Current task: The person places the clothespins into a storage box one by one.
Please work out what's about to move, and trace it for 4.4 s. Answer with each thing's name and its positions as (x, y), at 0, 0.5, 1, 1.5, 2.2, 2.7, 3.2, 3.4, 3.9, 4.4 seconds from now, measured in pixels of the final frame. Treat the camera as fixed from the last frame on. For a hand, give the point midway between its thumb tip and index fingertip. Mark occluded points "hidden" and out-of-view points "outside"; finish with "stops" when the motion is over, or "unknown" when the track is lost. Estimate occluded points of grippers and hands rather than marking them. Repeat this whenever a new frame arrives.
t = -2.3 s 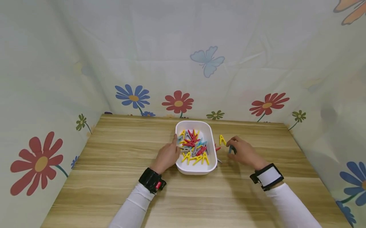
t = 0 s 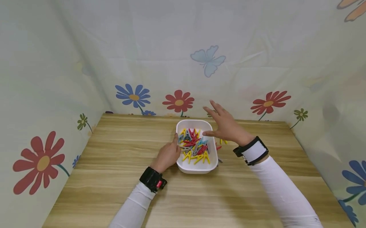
red clothespin: (219, 148) (219, 148) (219, 148) hidden hidden (221, 154) (222, 154) (222, 154) (225, 151) (233, 134)
right hand: (206, 121) (224, 121) (226, 140) (216, 153) (219, 154) (221, 157) (222, 157) (223, 154) (226, 151) (232, 134)

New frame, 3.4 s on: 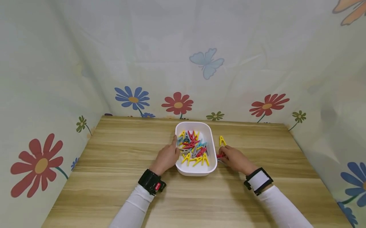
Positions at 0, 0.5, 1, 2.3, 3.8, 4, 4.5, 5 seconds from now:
red clothespin: (221, 156) (224, 153) (231, 136) (202, 125) (187, 147) stops
right hand: (222, 156) (225, 153) (230, 136) (203, 125) (219, 133) (224, 137) (223, 153) (224, 162)

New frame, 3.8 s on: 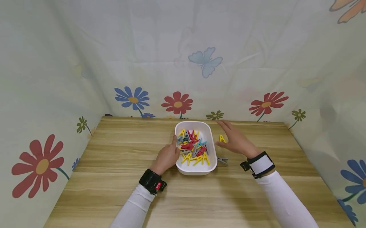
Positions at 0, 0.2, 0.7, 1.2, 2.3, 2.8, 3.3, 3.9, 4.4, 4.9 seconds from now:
gray clothespin: (223, 160) (223, 160) (223, 160) (222, 160) (231, 142) (226, 129) (207, 129) (197, 141) (193, 168) (193, 168)
right hand: (218, 132) (224, 136) (223, 152) (223, 160) (233, 143) (227, 131) (210, 132) (196, 141) (195, 135) (211, 127)

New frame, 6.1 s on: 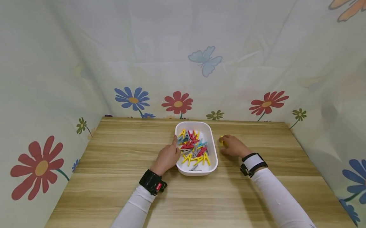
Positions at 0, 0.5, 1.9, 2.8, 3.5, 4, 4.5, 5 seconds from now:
yellow clothespin: (221, 141) (227, 146) (206, 132) (196, 145) (191, 160) stops
right hand: (221, 145) (227, 147) (205, 135) (196, 144) (195, 140) (209, 140) (222, 142) (215, 156)

